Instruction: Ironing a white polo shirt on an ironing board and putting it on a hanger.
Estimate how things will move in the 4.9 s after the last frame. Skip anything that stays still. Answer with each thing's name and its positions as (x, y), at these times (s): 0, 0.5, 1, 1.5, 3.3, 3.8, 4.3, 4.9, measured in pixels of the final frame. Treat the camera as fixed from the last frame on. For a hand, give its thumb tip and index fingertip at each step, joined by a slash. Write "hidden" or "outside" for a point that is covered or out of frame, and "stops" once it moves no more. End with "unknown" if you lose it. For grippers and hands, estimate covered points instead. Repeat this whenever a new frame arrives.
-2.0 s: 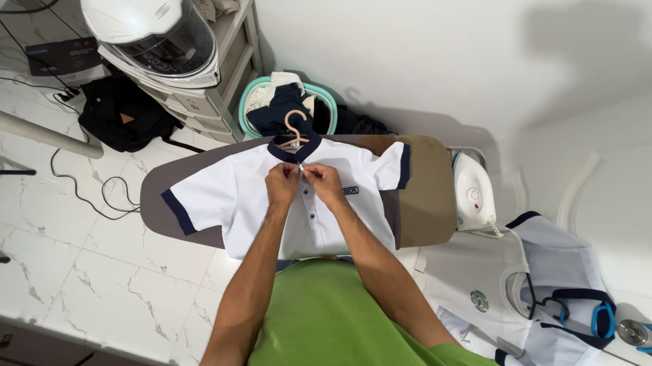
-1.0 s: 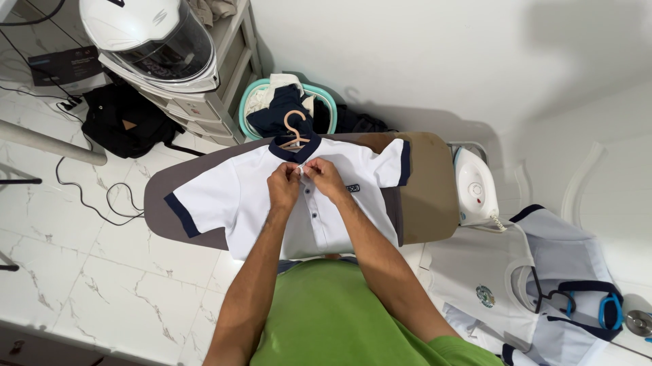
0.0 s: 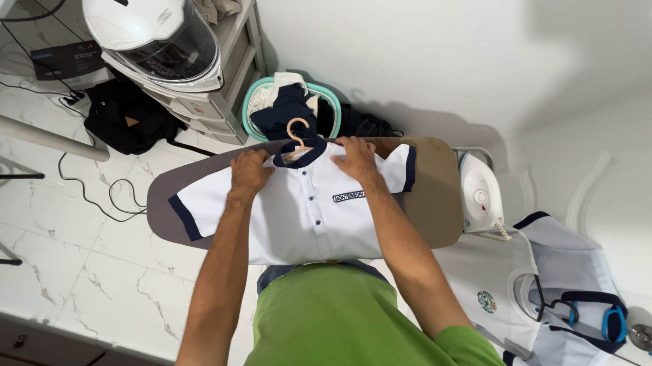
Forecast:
white polo shirt with navy collar: (311, 211) (312, 216) (316, 238) (342, 252) (336, 167) (286, 191) (292, 193) (284, 141)
peach plastic hanger: (300, 144) (307, 153) (325, 162) (382, 165) hidden (165, 155) (173, 172) (132, 90)
left hand: (272, 171)/(267, 158) (267, 177)/(265, 162) (275, 185)/(271, 169) (314, 181)/(309, 162) (185, 82)/(174, 53) (177, 188)/(177, 196) (192, 229)/(196, 225) (159, 164)/(172, 157)
right hand: (332, 157)/(338, 140) (308, 138)/(303, 141) (350, 178)/(346, 130) (452, 247)/(468, 230) (421, 234)/(409, 215) (379, 236)/(391, 220) (378, 265)/(376, 260) (490, 176)/(476, 168)

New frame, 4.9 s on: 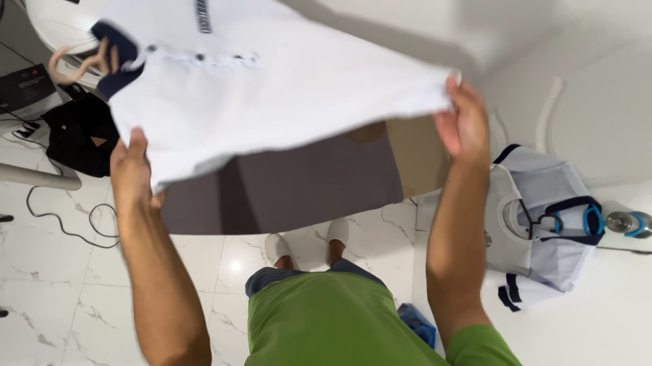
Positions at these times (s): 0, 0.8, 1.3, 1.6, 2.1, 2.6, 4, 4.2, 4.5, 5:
white polo shirt with navy collar: (255, 86) (272, 171) (270, 176) (266, 174) (268, 174) (265, 172) (267, 171) (267, 170) (264, 170) (270, 168)
peach plastic hanger: (94, 61) (138, 178) (145, 185) (146, 187) (145, 181) (143, 182) (141, 177) (141, 176) (141, 176) (162, 150)
left hand: (137, 131)/(148, 127) (174, 230)/(179, 226) (178, 236)/(182, 233) (177, 226)/(175, 231) (169, 208)/(168, 213) (166, 205)/(165, 211) (165, 202)/(164, 208) (164, 202)/(161, 207) (162, 201)/(159, 205) (177, 186)/(167, 184)
right hand: (450, 83)/(437, 81) (386, 189)/(387, 192) (379, 195)/(383, 195) (359, 133)/(364, 139) (358, 107)/(361, 113) (360, 162)/(364, 162) (344, 118)/(352, 107) (298, 178)/(301, 150) (348, 147)/(366, 130) (351, 152)/(366, 134)

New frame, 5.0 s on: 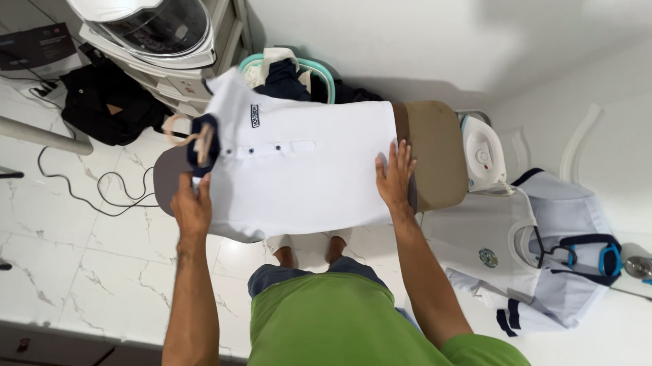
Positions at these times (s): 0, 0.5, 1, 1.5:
white polo shirt with navy collar: (297, 166) (371, 187) (483, 288) (490, 299)
peach plastic hanger: (196, 137) (398, 151) (544, 297) (522, 284)
left hand: (206, 175)/(196, 171) (354, 163)/(351, 145) (531, 280)/(536, 263) (514, 256)/(519, 249)
right hand: (378, 159)/(397, 142) (440, 188)/(467, 167) (528, 345)/(535, 345) (508, 330)/(507, 329)

